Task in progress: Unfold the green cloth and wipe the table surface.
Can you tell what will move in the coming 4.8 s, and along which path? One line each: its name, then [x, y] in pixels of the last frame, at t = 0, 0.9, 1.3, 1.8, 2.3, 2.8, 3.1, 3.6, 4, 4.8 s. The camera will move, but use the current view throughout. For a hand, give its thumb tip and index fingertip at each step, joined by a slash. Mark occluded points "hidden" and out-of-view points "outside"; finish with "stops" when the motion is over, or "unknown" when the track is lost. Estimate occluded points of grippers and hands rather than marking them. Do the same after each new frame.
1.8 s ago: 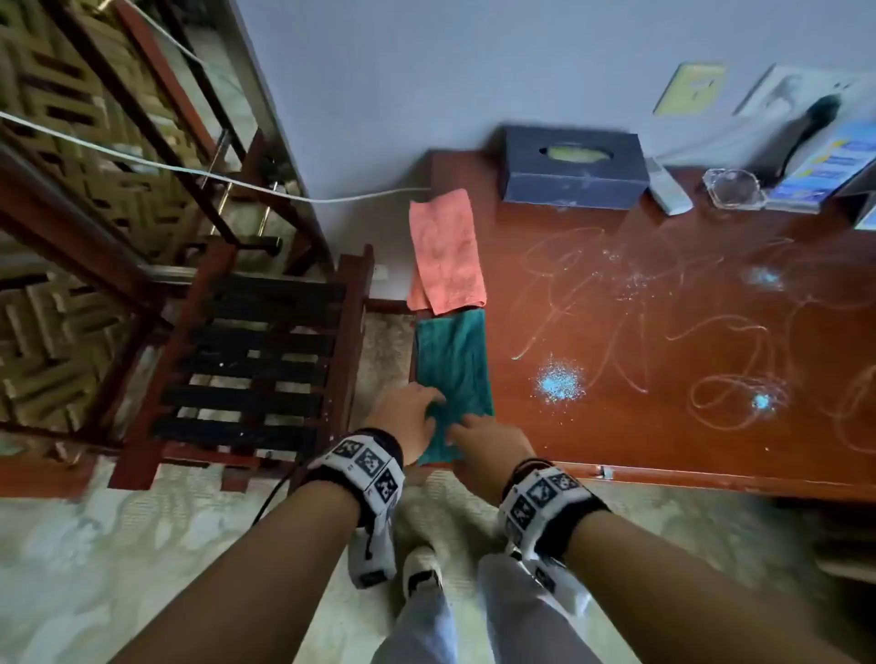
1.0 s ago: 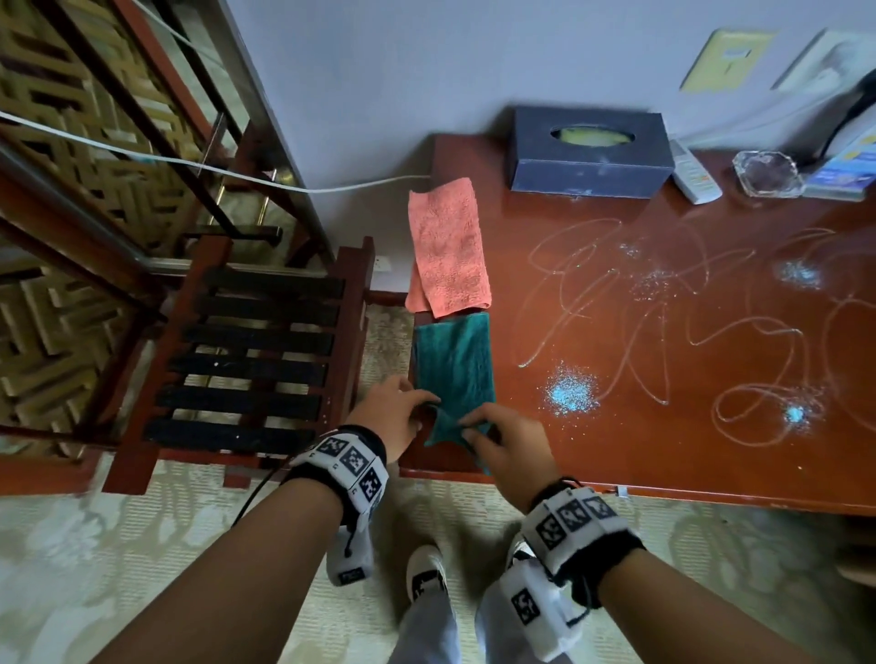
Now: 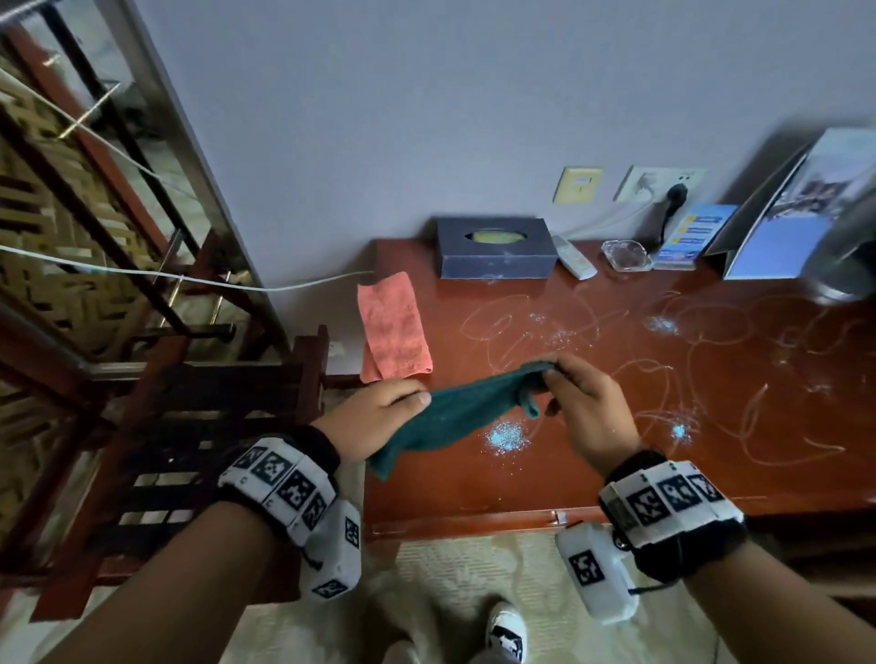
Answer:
green cloth: [458, 411] [514, 325] [549, 291] [553, 258] [521, 252] [506, 251] [504, 263] [492, 300] [493, 308] [487, 311]
left hand: [431, 393]/[438, 407] [484, 286]/[476, 309] [536, 248]/[518, 270] [501, 268]/[499, 260] [460, 249]/[460, 247] [444, 218]/[459, 217] [448, 250]/[458, 253] [444, 313]/[453, 315] [460, 329]/[467, 328] [439, 432]/[450, 409]
right hand: [553, 369]/[529, 372] [577, 286]/[585, 284] [591, 239]/[602, 228] [590, 191]/[602, 179] [601, 227]/[593, 215] [573, 206]/[562, 203] [561, 251]/[552, 246] [548, 320]/[539, 317] [520, 314]/[512, 301] [452, 315]/[461, 290]

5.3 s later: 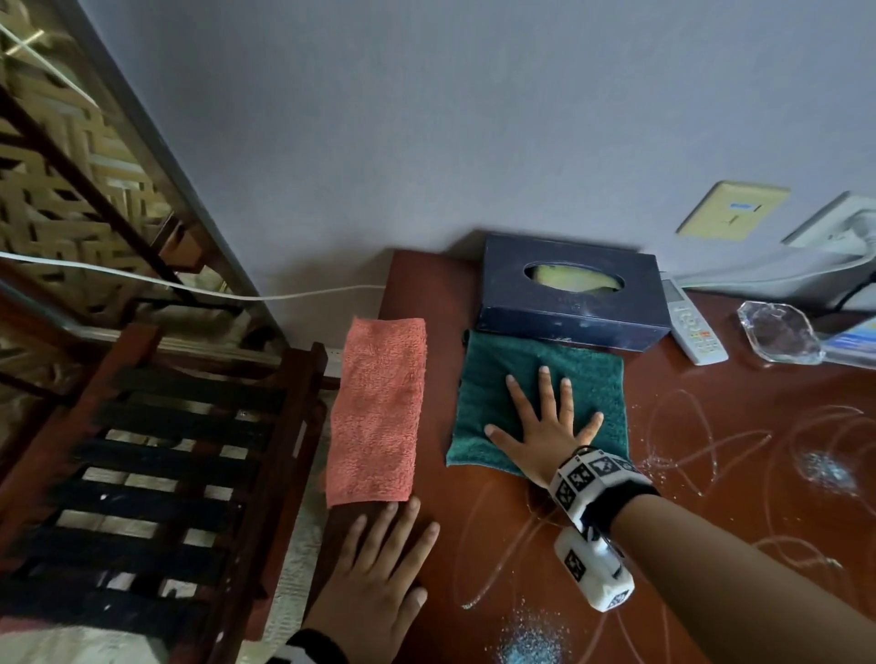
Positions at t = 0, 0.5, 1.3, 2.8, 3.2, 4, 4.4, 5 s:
green cloth: [539, 405] [532, 393] [531, 472] [527, 506] [517, 546] [516, 568] [514, 614] [520, 641]
left hand: [416, 615]/[428, 540] [418, 603]/[429, 533] [420, 582]/[426, 526] [414, 594]/[411, 529] [415, 622]/[413, 535] [412, 617]/[408, 548] [412, 618]/[406, 550] [404, 617]/[410, 546]
right hand: [483, 427]/[505, 377] [468, 389]/[496, 345] [462, 503]/[483, 440] [438, 552]/[458, 473] [433, 606]/[448, 516] [435, 552]/[464, 496] [424, 634]/[444, 558] [426, 630]/[469, 568]

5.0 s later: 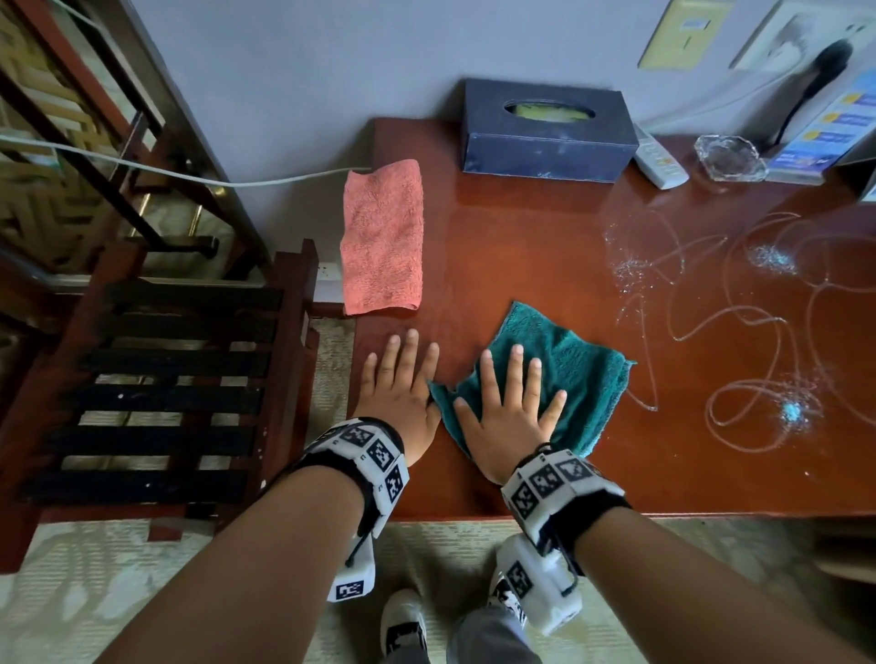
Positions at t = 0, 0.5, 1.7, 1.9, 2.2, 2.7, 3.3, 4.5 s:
green cloth: [535, 389] [535, 425] [570, 427] [575, 425] [595, 423] [611, 414] [618, 398] [605, 278]
left hand: [434, 396]/[432, 341] [443, 391]/[432, 341] [442, 390]/[429, 340] [450, 386]/[429, 341] [457, 379]/[442, 328] [520, 336]/[511, 291] [548, 311]/[540, 274] [545, 313]/[537, 279]
right hand: [456, 395]/[486, 349] [454, 471]/[465, 403] [517, 435]/[531, 380] [520, 442]/[530, 384] [546, 448]/[544, 393] [570, 446]/[562, 384] [585, 431]/[567, 380] [564, 272]/[566, 239]

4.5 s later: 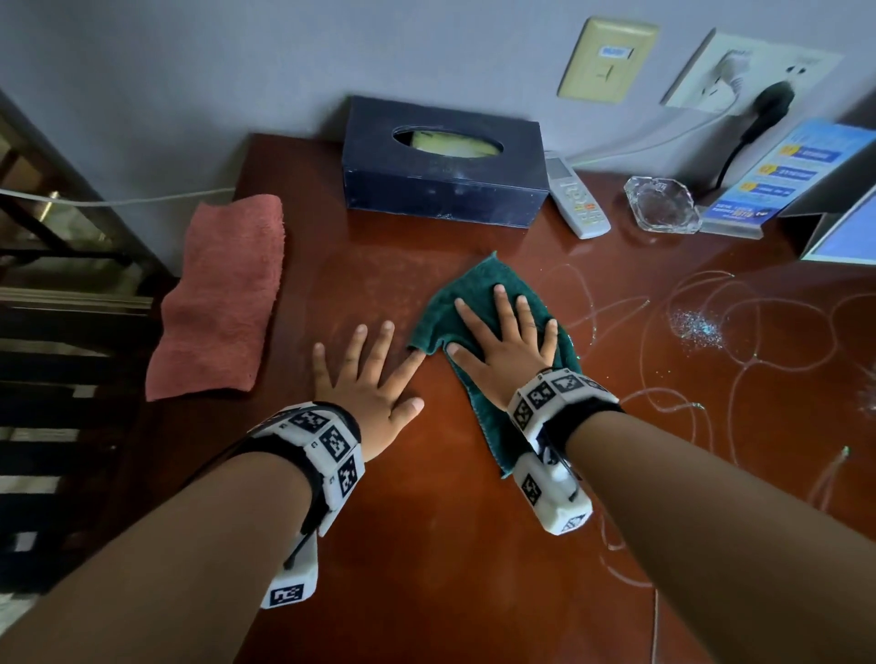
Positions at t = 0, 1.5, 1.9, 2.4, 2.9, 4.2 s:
green cloth: [500, 349] [519, 304] [534, 312] [563, 340] [579, 373] [607, 463]
left hand: [420, 395]/[419, 347] [431, 393]/[423, 345] [424, 397]/[420, 346] [423, 398]/[421, 345] [425, 394]/[422, 341] [481, 466]/[464, 407]
right hand: [450, 342]/[459, 298] [470, 290]/[485, 241] [487, 290]/[520, 248] [511, 315]/[563, 285] [543, 352]/[591, 321] [555, 435]/[614, 401]

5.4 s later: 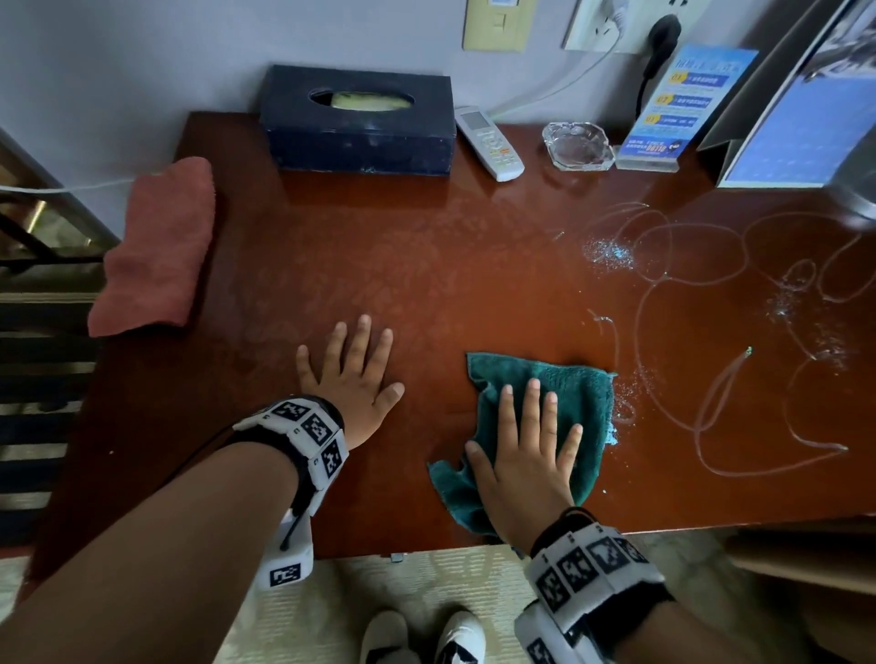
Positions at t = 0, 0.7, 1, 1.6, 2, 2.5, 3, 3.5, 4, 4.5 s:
green cloth: [534, 431] [533, 452] [557, 449] [583, 446] [587, 423] [589, 367] [583, 326] [582, 321] [576, 290] [569, 268]
left hand: [399, 379]/[385, 331] [400, 378]/[386, 330] [400, 378]/[385, 328] [479, 351]/[467, 307] [499, 346]/[484, 301] [500, 348]/[485, 301] [499, 351]/[488, 303] [500, 350]/[488, 304] [506, 302]/[495, 262] [518, 309]/[506, 264]
right hand: [472, 437]/[509, 386] [486, 484]/[481, 433] [533, 485]/[510, 444] [539, 484]/[528, 428] [558, 466]/[533, 429] [554, 410]/[535, 371] [579, 340]/[545, 310] [578, 367]/[539, 336] [553, 329]/[522, 302] [530, 287]/[513, 254]

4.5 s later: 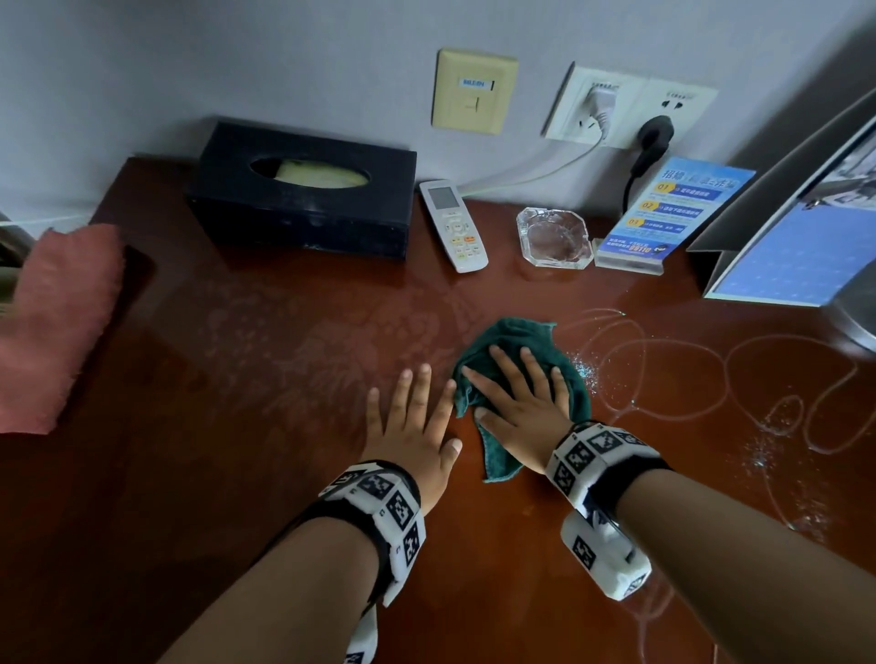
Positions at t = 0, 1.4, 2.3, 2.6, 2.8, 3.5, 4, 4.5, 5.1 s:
green cloth: [521, 389] [537, 341] [582, 350] [597, 366] [601, 378] [612, 455] [631, 524] [629, 520] [650, 591]
left hand: [456, 434]/[448, 380] [459, 437]/[451, 382] [458, 438]/[451, 383] [458, 436]/[450, 381] [459, 436]/[450, 380] [461, 431]/[450, 377] [525, 563]/[507, 496] stops
right hand: [476, 405]/[462, 364] [492, 344]/[501, 291] [528, 332]/[581, 296] [536, 353]/[595, 319] [539, 365]/[601, 332] [541, 433]/[608, 394] [558, 512]/[620, 457] [561, 488]/[628, 454] [595, 592]/[628, 511]

